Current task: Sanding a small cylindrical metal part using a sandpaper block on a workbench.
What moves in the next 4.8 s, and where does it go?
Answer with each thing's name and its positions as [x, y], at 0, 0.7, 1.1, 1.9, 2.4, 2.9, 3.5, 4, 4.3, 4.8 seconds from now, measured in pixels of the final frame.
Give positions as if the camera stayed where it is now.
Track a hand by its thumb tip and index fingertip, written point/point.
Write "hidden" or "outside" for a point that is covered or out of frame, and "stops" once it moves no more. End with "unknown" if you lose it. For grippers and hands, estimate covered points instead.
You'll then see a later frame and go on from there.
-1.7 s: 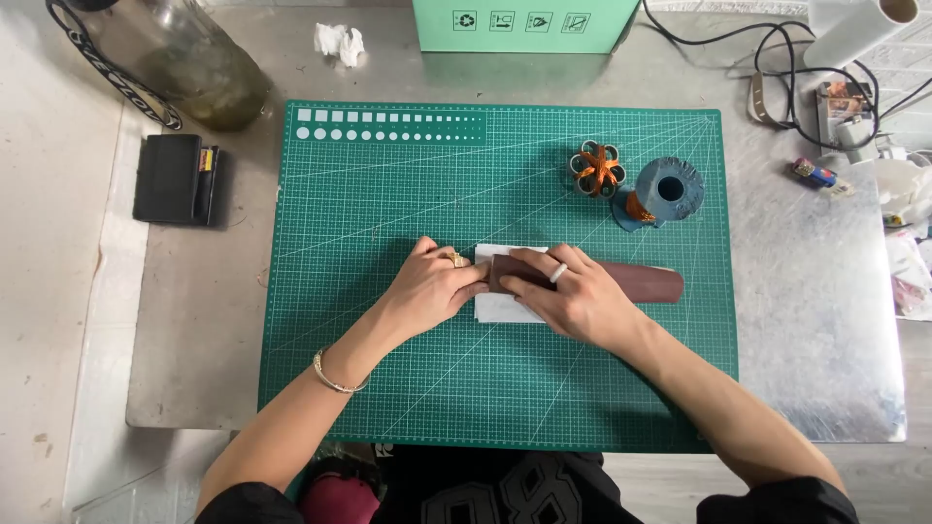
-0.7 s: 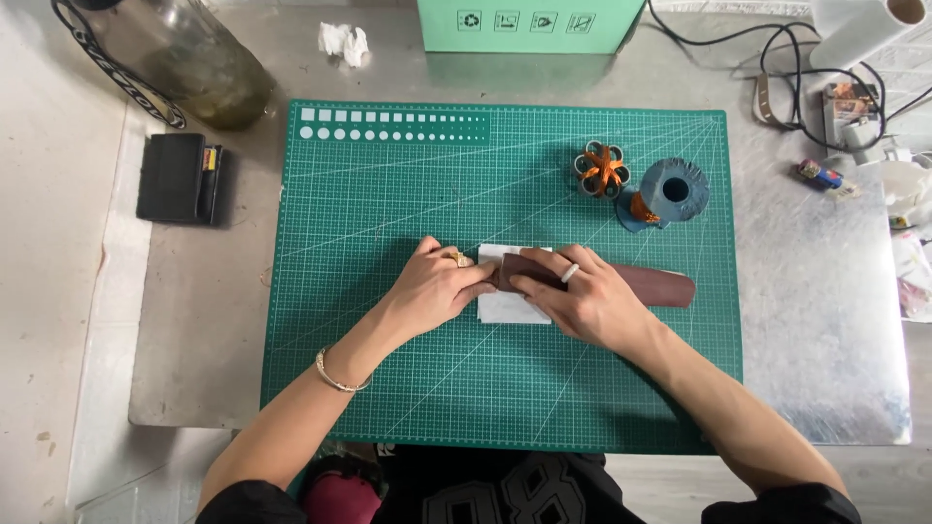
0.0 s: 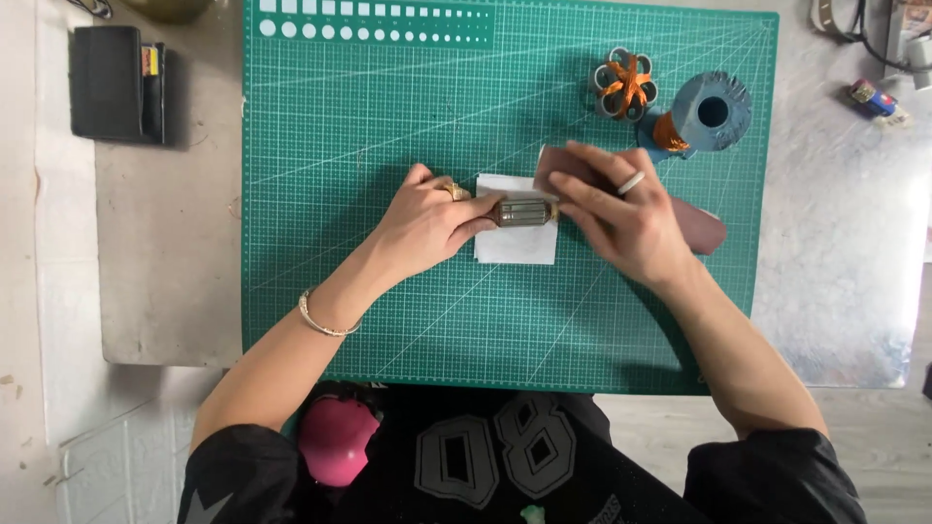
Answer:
folded maroon sandpaper: [677, 218] [654, 211] [644, 213] [650, 213] [651, 212] [653, 210] [652, 208] [644, 207] [649, 209] [651, 216]
cylindrical metal motor rotor: [523, 213] [512, 216] [504, 214] stops
right hand: [564, 203]/[554, 178] [550, 225]/[532, 208] [533, 232]/[522, 218] [530, 241]/[516, 221] [528, 245]/[520, 226] [531, 238]/[521, 226] [527, 236]/[515, 223] [521, 236]/[512, 222] [525, 235]/[516, 221] [529, 240]/[518, 225]

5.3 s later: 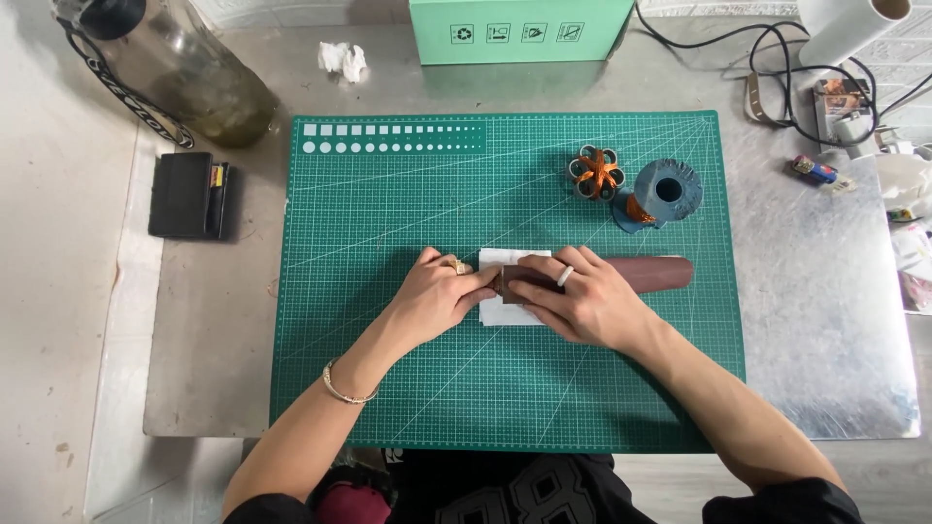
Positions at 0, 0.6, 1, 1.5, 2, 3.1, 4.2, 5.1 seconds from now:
folded maroon sandpaper: [623, 272] [621, 271] [622, 272] [621, 270] [619, 274] [621, 274] [688, 281] [692, 283]
cylindrical metal motor rotor: [498, 282] [495, 283] [496, 282] [495, 281] [495, 282] [502, 282] [516, 287] [520, 297]
left hand: [493, 293]/[502, 272] [492, 293]/[501, 272] [492, 292]/[500, 273] [491, 292]/[500, 273] [492, 292]/[499, 274] [493, 294]/[497, 274] [484, 285]/[490, 273] [513, 313]/[509, 286]
right hand: [523, 301]/[515, 289] [520, 299]/[511, 290] [521, 301]/[513, 290] [520, 301]/[512, 289] [517, 299]/[509, 288] [522, 301]/[513, 289] [579, 278]/[568, 261] [580, 276]/[570, 257]

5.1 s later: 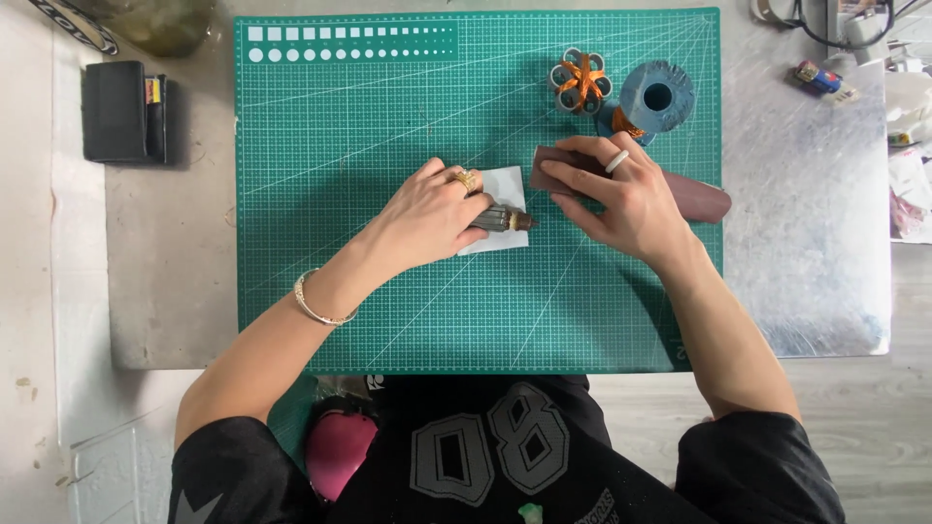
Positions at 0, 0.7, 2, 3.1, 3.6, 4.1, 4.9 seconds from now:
folded maroon sandpaper: [673, 192] [669, 215] [441, 268] [640, 296] [640, 316] [650, 312] [684, 309]
cylindrical metal motor rotor: [494, 218] [426, 178] [278, 230] [510, 182] [513, 197] [511, 199] [522, 193]
folded white paper tissue: [498, 198] [325, 263] [309, 284] [514, 222] stops
left hand: [486, 235]/[482, 207] [429, 195]/[432, 188] [284, 237]/[291, 230] [532, 192]/[500, 132] [479, 190]/[466, 172] [477, 199]/[482, 179] [494, 209]/[484, 190]
right hand: [553, 189]/[543, 167] [550, 198]/[543, 169] [312, 258]/[307, 234] [577, 224]/[563, 169] [567, 250]/[541, 199] [580, 257]/[560, 211] [593, 233]/[561, 201]

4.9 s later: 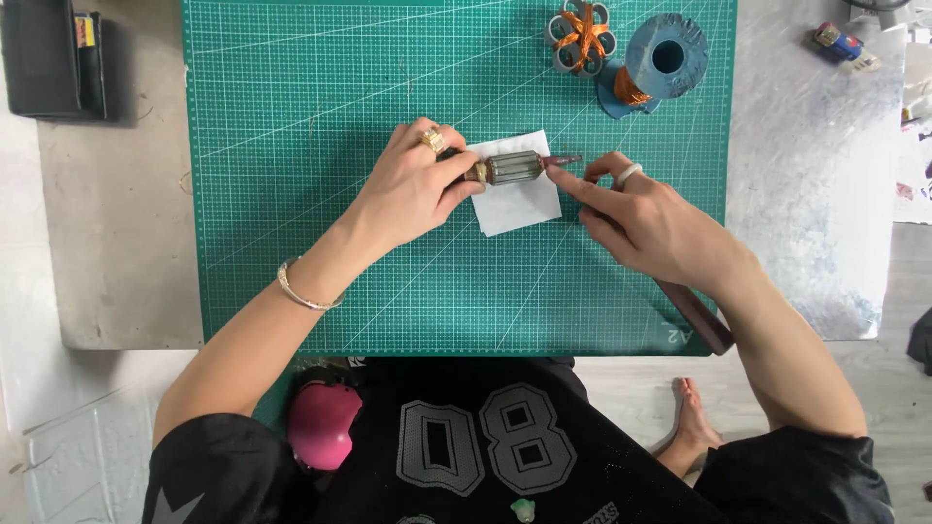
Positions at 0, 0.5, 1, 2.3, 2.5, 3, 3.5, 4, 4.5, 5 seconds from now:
folded maroon sandpaper: [684, 301] [635, 174] [642, 177] [634, 175] [628, 174] [641, 168] [653, 170] [653, 179] [645, 183] [642, 174]
cylindrical metal motor rotor: [514, 167] [490, 173] [490, 169] [488, 168] [485, 168] [490, 167] [490, 167] [495, 166] [486, 167] [496, 167]
right hand: [592, 215]/[557, 179] [512, 178]/[508, 175] [519, 184]/[501, 171] [520, 186]/[503, 171] [513, 186]/[496, 171] [521, 183]/[505, 169] [521, 186]/[509, 169] [520, 185]/[509, 158] [518, 187]/[511, 167] [530, 175]/[514, 171]

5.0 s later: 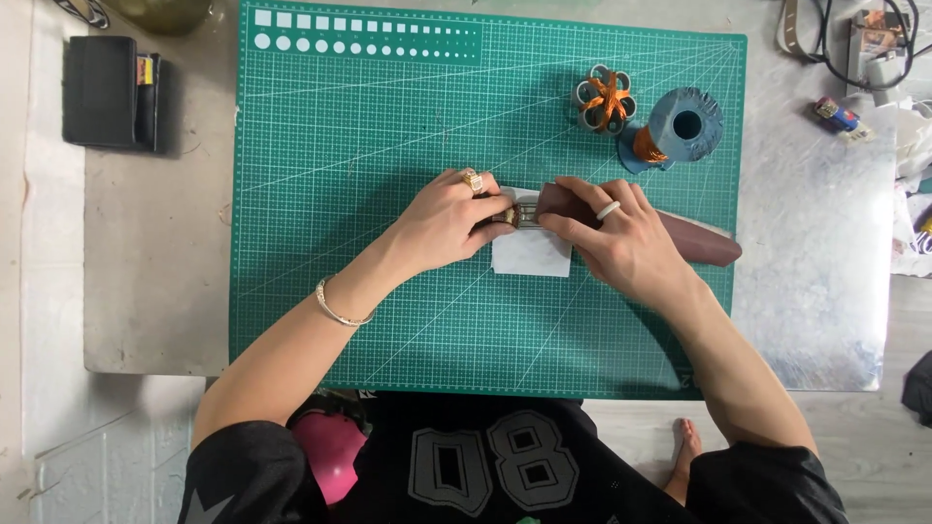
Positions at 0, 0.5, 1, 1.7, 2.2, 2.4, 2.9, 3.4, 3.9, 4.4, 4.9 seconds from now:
folded maroon sandpaper: [670, 233] [659, 214] [669, 212] [669, 214] [669, 213] [665, 212] [671, 215] [663, 214] [666, 218] [664, 216] [663, 224]

